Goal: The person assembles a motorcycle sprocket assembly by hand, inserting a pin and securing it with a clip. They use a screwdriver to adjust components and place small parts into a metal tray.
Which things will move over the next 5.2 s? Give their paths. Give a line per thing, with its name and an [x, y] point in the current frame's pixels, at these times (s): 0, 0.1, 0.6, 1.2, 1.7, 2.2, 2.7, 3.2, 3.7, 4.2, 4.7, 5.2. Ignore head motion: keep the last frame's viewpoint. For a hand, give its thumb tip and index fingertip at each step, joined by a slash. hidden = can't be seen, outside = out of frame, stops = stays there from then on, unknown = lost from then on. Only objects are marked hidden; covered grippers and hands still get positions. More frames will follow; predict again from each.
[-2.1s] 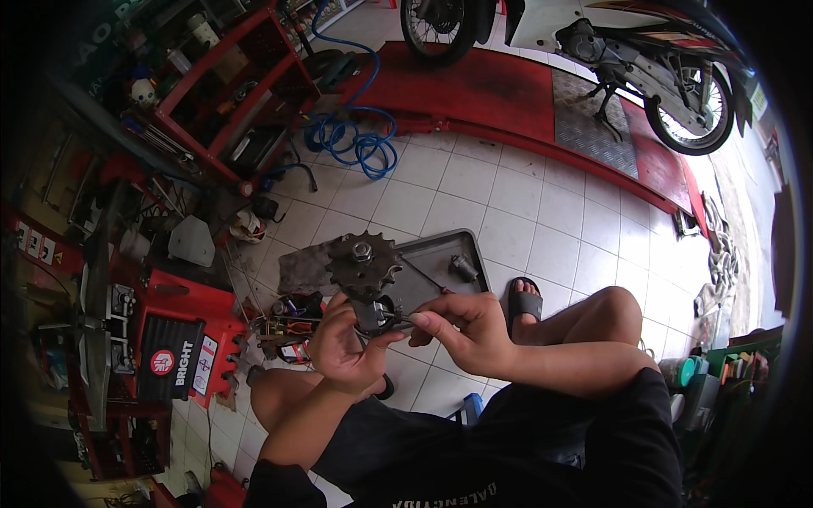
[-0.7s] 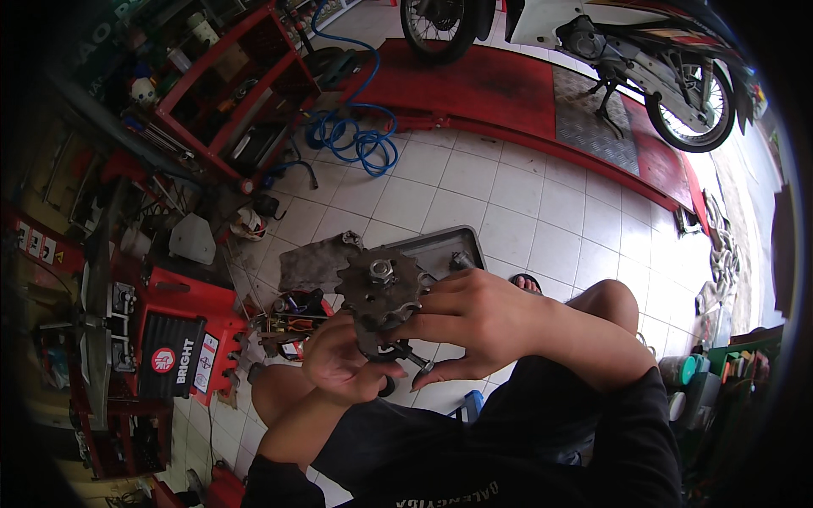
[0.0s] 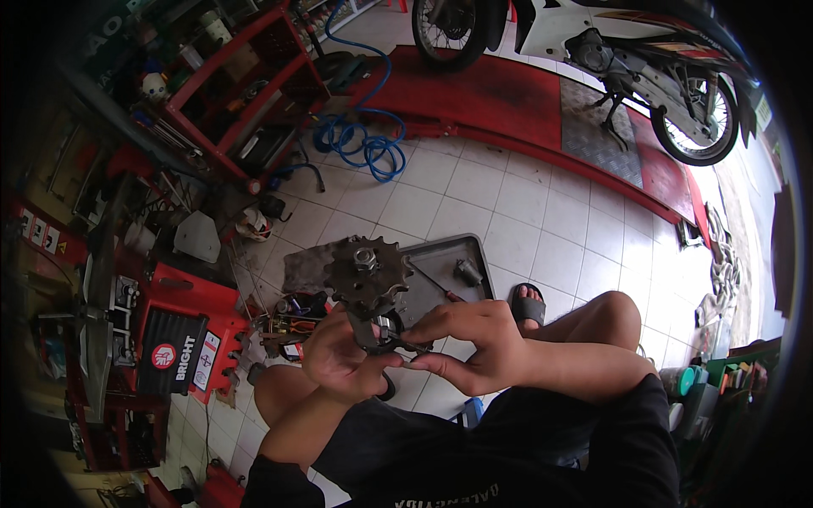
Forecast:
metal sprocket assembly: [371, 290] [370, 287] [367, 285] [442, 297] [484, 326] [460, 312] [440, 325] [358, 396] [362, 413] stops
short silver bolt: [413, 348] [412, 345] [403, 349] hidden hidden hidden hidden hidden hidden [433, 417] [432, 417] [429, 430]
left hand: [402, 360]/[364, 323] [402, 355]/[363, 320] [397, 357]/[354, 313] [409, 348]/[397, 333] [438, 367]/[446, 294] [444, 399]/[429, 291] [415, 384]/[410, 310] [383, 431]/[385, 384] [398, 443]/[386, 415] [407, 440]/[391, 418] [403, 441]/[392, 412] [406, 440]/[388, 409]
right hand: [418, 370]/[412, 341] [419, 364]/[413, 338] [415, 363]/[407, 341] [429, 335]/[423, 318] [467, 344]/[464, 335] [467, 336]/[474, 337] [461, 360]/[454, 357] [433, 412]/[415, 409] [448, 425]/[429, 414] [441, 429]/[436, 409] [441, 426]/[434, 407] [445, 432]/[432, 418]

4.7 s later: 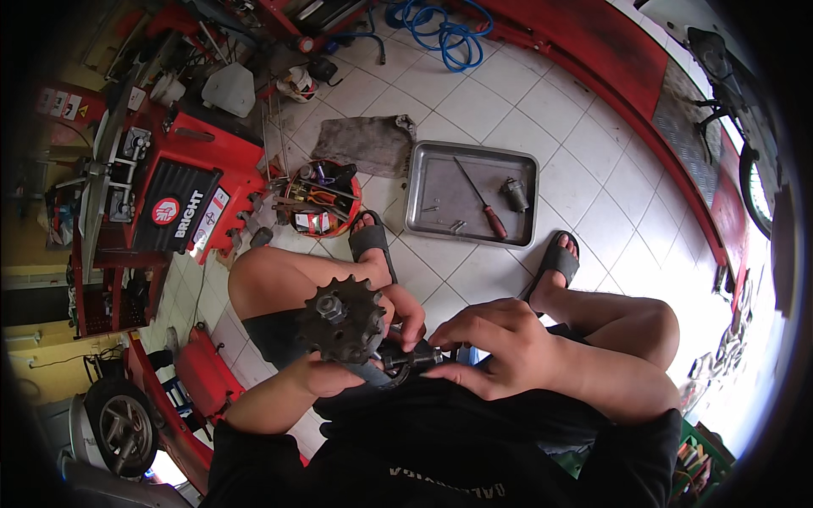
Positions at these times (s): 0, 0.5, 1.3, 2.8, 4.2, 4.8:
metal sprocket assembly: [353, 333] [356, 328] [355, 338] [349, 298] [514, 301] [540, 311]
short silver bolt: [432, 357] [422, 375] [434, 372] [430, 338] hidden hidden
left hand: [387, 381]/[386, 337] [390, 381]/[382, 332] [402, 392]/[381, 344] [358, 363]/[374, 307] [300, 322]/[297, 330] [306, 319]/[311, 325]
right hand: [438, 371]/[439, 346] [440, 382]/[432, 362] [436, 393]/[451, 365] [448, 356]/[449, 325] [523, 278]/[498, 274] [556, 291]/[530, 291]

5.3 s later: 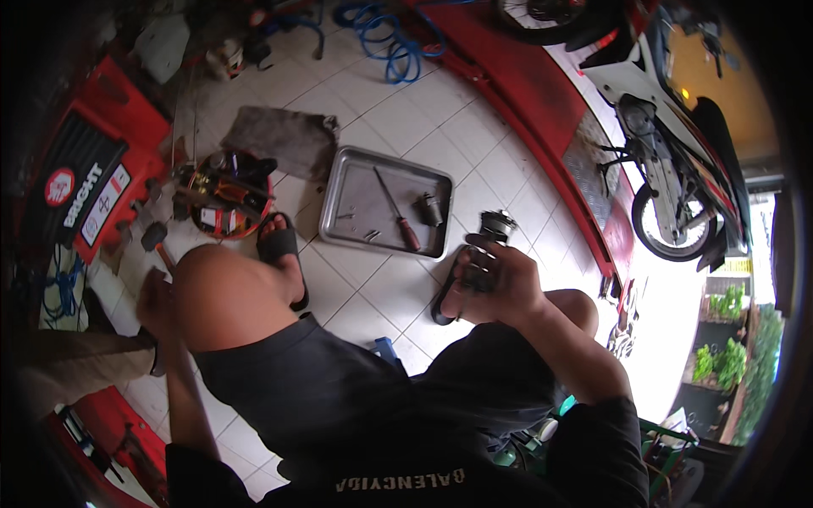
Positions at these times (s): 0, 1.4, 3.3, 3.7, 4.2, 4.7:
metal sprocket assembly: [486, 250] [465, 184] [469, 161] [467, 161] [447, 153] [342, 99]
short silver bolt: hidden hidden [495, 218] [493, 222] [469, 204] [363, 72]
left hand: [158, 284]/[152, 272] [457, 177]/[463, 192] [481, 192]/[474, 146] [480, 192]/[471, 143] [454, 148]/[448, 134] [315, 58]/[346, 78]
right hand: [493, 246]/[467, 244] [459, 202]/[463, 190] [499, 222]/[518, 202] [481, 235]/[512, 206] [476, 218]/[474, 207] [421, 273]/[421, 265]

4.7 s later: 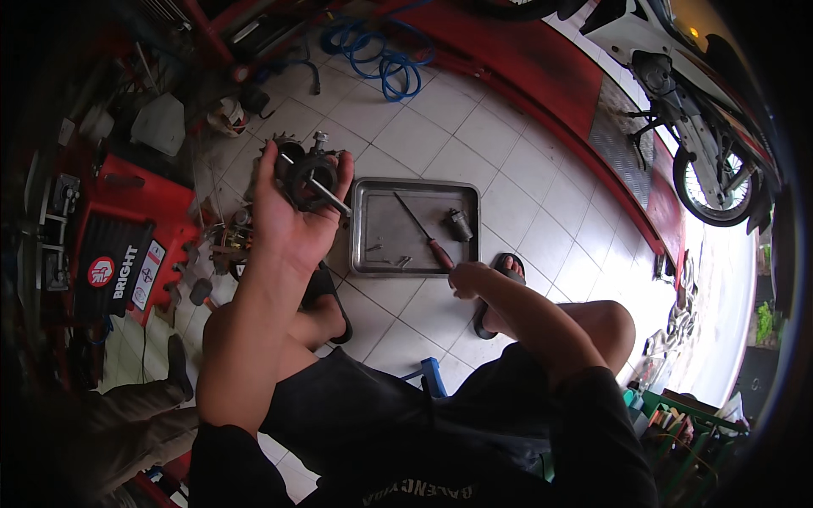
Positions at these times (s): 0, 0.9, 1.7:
metal sprocket assembly: [306, 175] [298, 163] [376, 194]
short silver bolt: [319, 141] [315, 170] [346, 240]
thin metal pin: [376, 260] [376, 229] [720, 260]
left hand: [268, 145]/[304, 153] [262, 141]/[320, 143] [347, 161]/[406, 156]
right hand: [456, 294]/[457, 285] [402, 249]/[400, 242] [456, 255]/[455, 231]

